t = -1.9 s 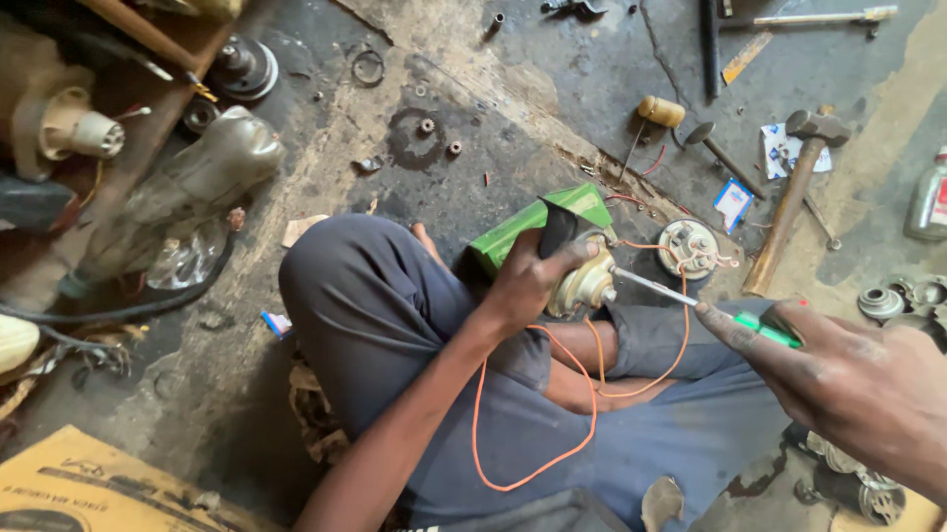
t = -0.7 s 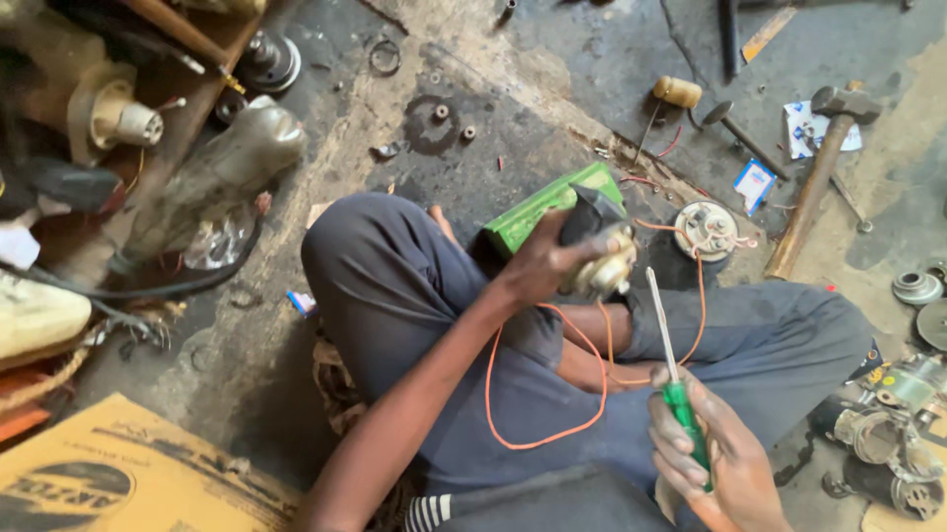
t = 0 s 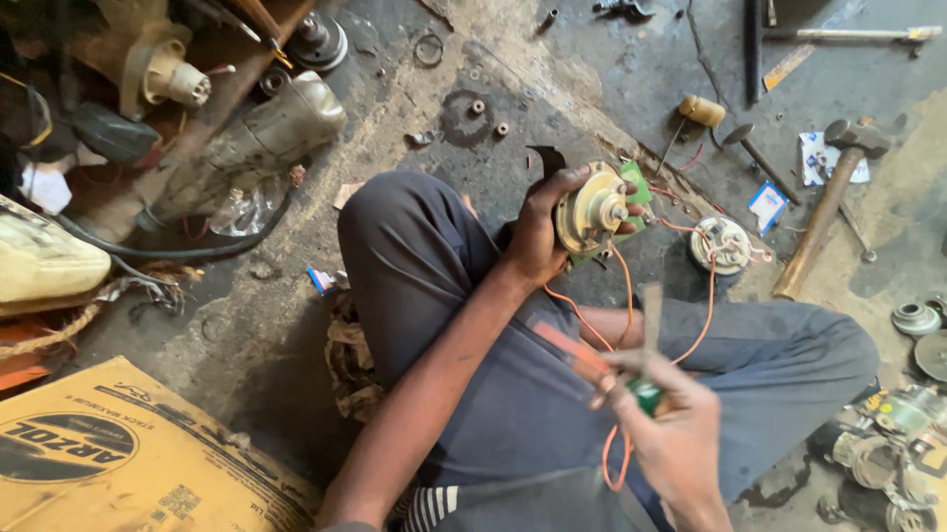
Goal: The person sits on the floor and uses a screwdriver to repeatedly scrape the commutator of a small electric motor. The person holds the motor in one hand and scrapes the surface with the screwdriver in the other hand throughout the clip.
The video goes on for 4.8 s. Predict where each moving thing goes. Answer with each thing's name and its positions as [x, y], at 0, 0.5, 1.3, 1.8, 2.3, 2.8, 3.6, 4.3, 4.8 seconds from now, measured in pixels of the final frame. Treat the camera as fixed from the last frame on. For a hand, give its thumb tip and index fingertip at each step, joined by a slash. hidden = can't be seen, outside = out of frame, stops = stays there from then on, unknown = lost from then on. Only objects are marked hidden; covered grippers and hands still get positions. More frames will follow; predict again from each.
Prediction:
round brass motor unit with black housing: [590, 205] [593, 209] [590, 213] [590, 213] [589, 213] [588, 215] [596, 225] [600, 246] [610, 271]
green-handled screwdriver: [648, 365] [681, 320] [685, 323] [678, 322] [669, 321] [685, 330] [718, 291] [737, 282] [747, 357]
orange wire: [599, 377] [620, 389] [621, 389] [622, 390] [622, 390] [623, 389] [578, 399] stops
left hand: [576, 167]/[619, 174] [580, 172]/[619, 174] [578, 177]/[617, 176] [578, 176]/[617, 177] [577, 174]/[618, 177] [576, 178]/[613, 180] [592, 186]/[628, 194] [606, 215]/[616, 235] [625, 260]/[622, 247]
right hand: [605, 379]/[601, 355] [638, 318]/[645, 312] [634, 318]/[642, 309] [630, 320]/[638, 311] [629, 322]/[637, 313] [628, 320]/[637, 313] [730, 325]/[738, 283] [798, 336]/[733, 276] [778, 420]/[751, 356]

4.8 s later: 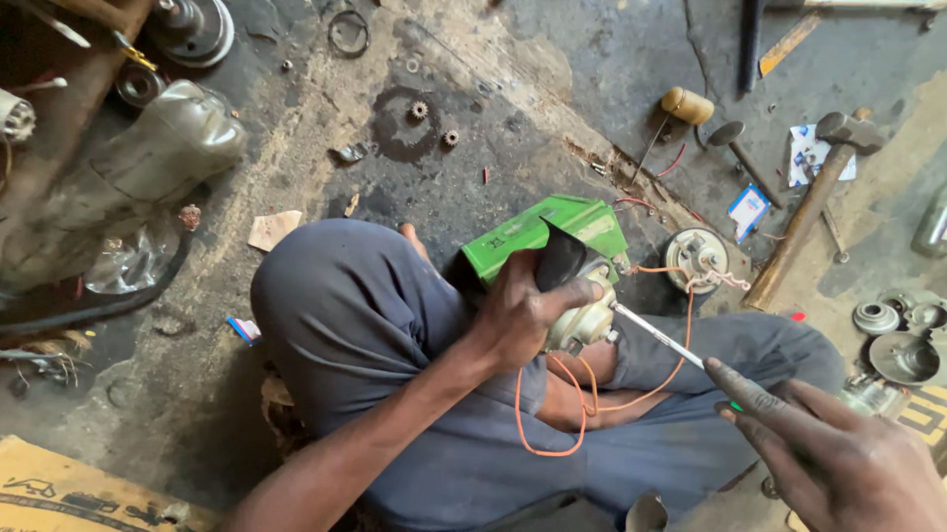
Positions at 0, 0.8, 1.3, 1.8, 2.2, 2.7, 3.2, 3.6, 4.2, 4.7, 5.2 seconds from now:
round brass motor unit with black housing: [579, 297] [540, 230] [538, 220] [567, 196] [561, 199] [550, 214] stops
green-handled screwdriver: [713, 371] [563, 381] [554, 400] [564, 491] [422, 499] [637, 326] [608, 320] [606, 321] [606, 318] stops
orange wire: [547, 452] [547, 452] [534, 448] outside [551, 515] [584, 456] [576, 458] [575, 451] [574, 446] [574, 442] [573, 438]
left hand: [595, 291]/[592, 264] [515, 207]/[570, 194] [515, 186]/[573, 187] [545, 154]/[590, 160] [543, 158]/[593, 164] [532, 173]/[582, 168] [539, 181]/[584, 172] stops
right hand: [737, 435]/[718, 373] [556, 410]/[556, 394] [532, 435]/[533, 398] [527, 510]/[536, 478] [439, 524]/[434, 510] [597, 325]/[603, 308] [575, 325]/[580, 308] stops

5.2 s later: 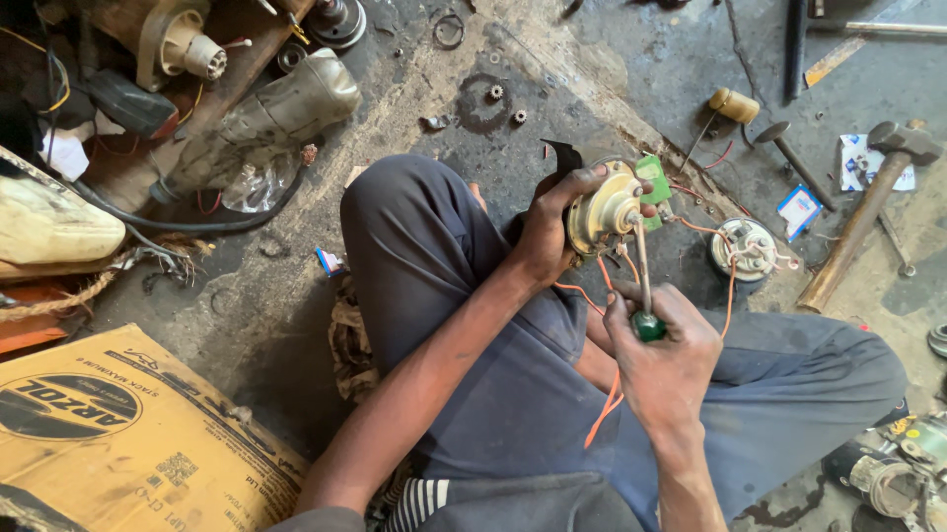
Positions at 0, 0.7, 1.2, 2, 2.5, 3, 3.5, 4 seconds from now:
round brass motor unit with black housing: [604, 207] [601, 208] [603, 216] [601, 218] [607, 225] [619, 248] [625, 259] [619, 236]
green-handled screwdriver: [645, 294] [639, 293] [724, 337] [727, 294] [747, 274] [756, 306] [740, 393] [651, 345]
left hand: [592, 173]/[633, 170] [590, 173]/[634, 171] [593, 178]/[640, 182] [596, 176]/[640, 183] [612, 196]/[634, 209] [626, 237]/[628, 232] [643, 276]/[642, 229] [627, 217]/[635, 225]
right hand: [616, 304]/[621, 287] [613, 302]/[620, 288] [717, 383]/[723, 331] [735, 326]/[738, 285] [777, 328]/[748, 276] [783, 355]/[764, 316] [780, 404]/[729, 371] [635, 370]/[643, 344]

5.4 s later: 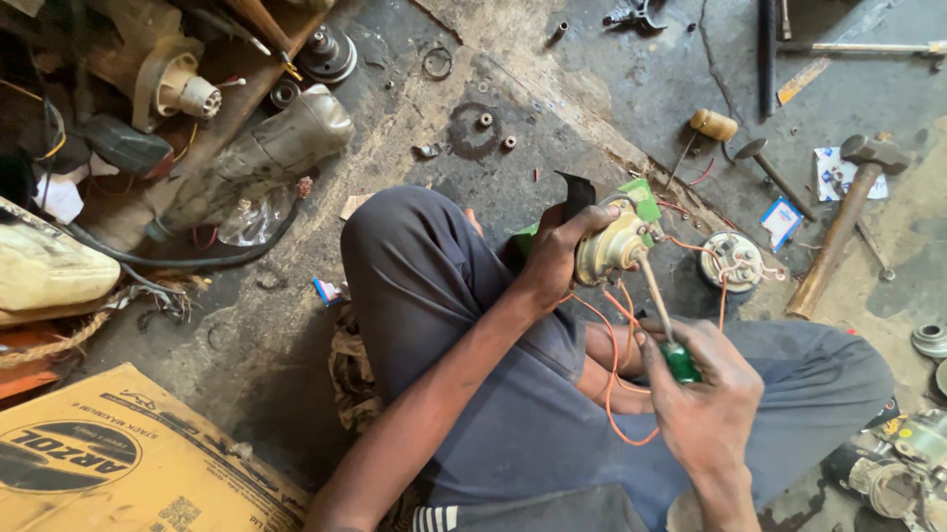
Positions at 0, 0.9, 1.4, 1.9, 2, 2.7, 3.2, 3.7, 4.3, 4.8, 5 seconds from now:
round brass motor unit with black housing: [608, 239] [605, 240] [604, 243] [607, 246] [609, 248] [629, 276] [616, 261] [603, 238] stops
green-handled screwdriver: [666, 328] [712, 360] [736, 319] [745, 300] [748, 300] [776, 342] [712, 369] [630, 348] [692, 348] [684, 341] [684, 343]
left hand: [604, 211]/[623, 222] [606, 207]/[639, 214] [603, 212]/[637, 222] [611, 218]/[626, 228] [615, 220]/[623, 233] [641, 259]/[632, 250] [625, 252]/[626, 252] [607, 207]/[623, 225] [611, 201]/[632, 222] [607, 204]/[628, 223] [604, 205]/[626, 222]
right hand: [646, 339]/[653, 319] [735, 401]/[745, 349] [750, 355]/[761, 312] [774, 345]/[759, 297] [791, 352]/[757, 298] [827, 407]/[776, 336] [742, 375]/[698, 363] [597, 380]/[615, 364] [660, 349]/[665, 328] [654, 344]/[659, 325] [653, 341]/[657, 325]

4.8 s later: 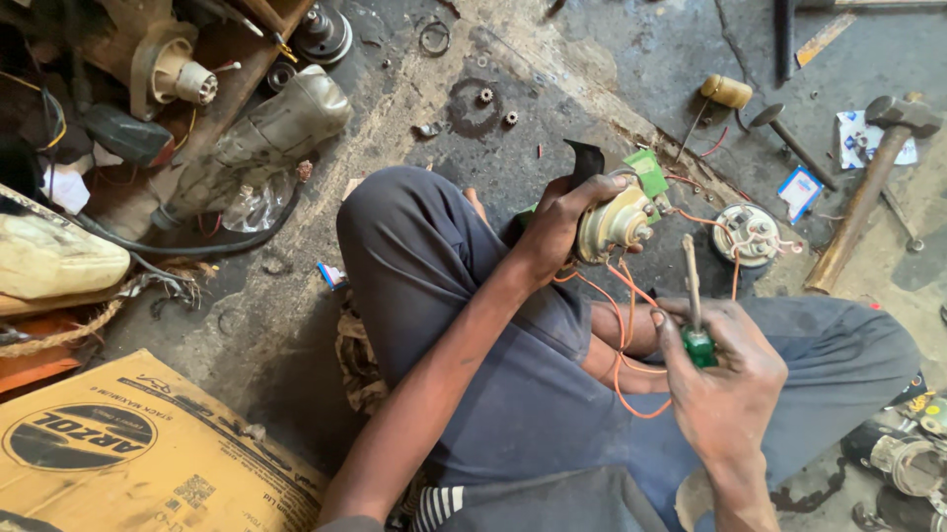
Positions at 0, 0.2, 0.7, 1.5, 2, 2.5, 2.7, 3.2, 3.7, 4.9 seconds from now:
green-handled screwdriver: [695, 318] [696, 319] [696, 311] [631, 376] [725, 301] [735, 326] [736, 328] [735, 315] [718, 323] [695, 325]
orange wire: [617, 372] [617, 372] [616, 373] [585, 403] [620, 375] stops
left hand: [614, 179]/[637, 198] [611, 180]/[635, 197] [611, 182]/[634, 201] [615, 187]/[640, 202] [616, 190]/[640, 202] [617, 233]/[634, 216] [614, 228]/[631, 218] [620, 220]/[625, 224] [620, 185]/[641, 195] [610, 189]/[641, 190]
right hand: [664, 321]/[669, 302] [663, 319]/[667, 302] [668, 330]/[674, 298] [648, 417]/[638, 361] [743, 332]/[727, 294] [768, 333]/[719, 321] [764, 345]/[726, 324] [755, 360]/[732, 300] [694, 344]/[700, 315] [660, 330]/[660, 314]

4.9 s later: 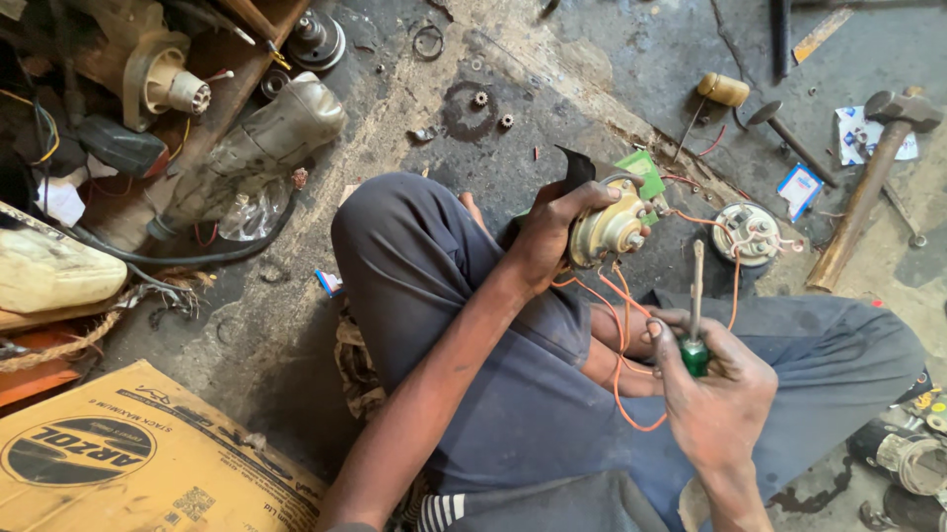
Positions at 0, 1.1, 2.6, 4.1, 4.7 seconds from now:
round brass motor unit with black housing: [607, 219] [603, 219] [603, 221] [587, 224] [590, 221]
green-handled screwdriver: [695, 325] [680, 321] [679, 322] [653, 319] [602, 360]
orange wire: [617, 380] [614, 380] [614, 382] [613, 369] [567, 362]
left hand: [607, 190]/[639, 190] [605, 189]/[640, 191] [602, 191]/[635, 196] [583, 193]/[615, 192] [584, 186]/[631, 199]
right hand: [660, 330]/[661, 314] [649, 328]/[655, 311] [651, 330]/[657, 313] [626, 325]/[631, 313] [612, 396]/[612, 363]

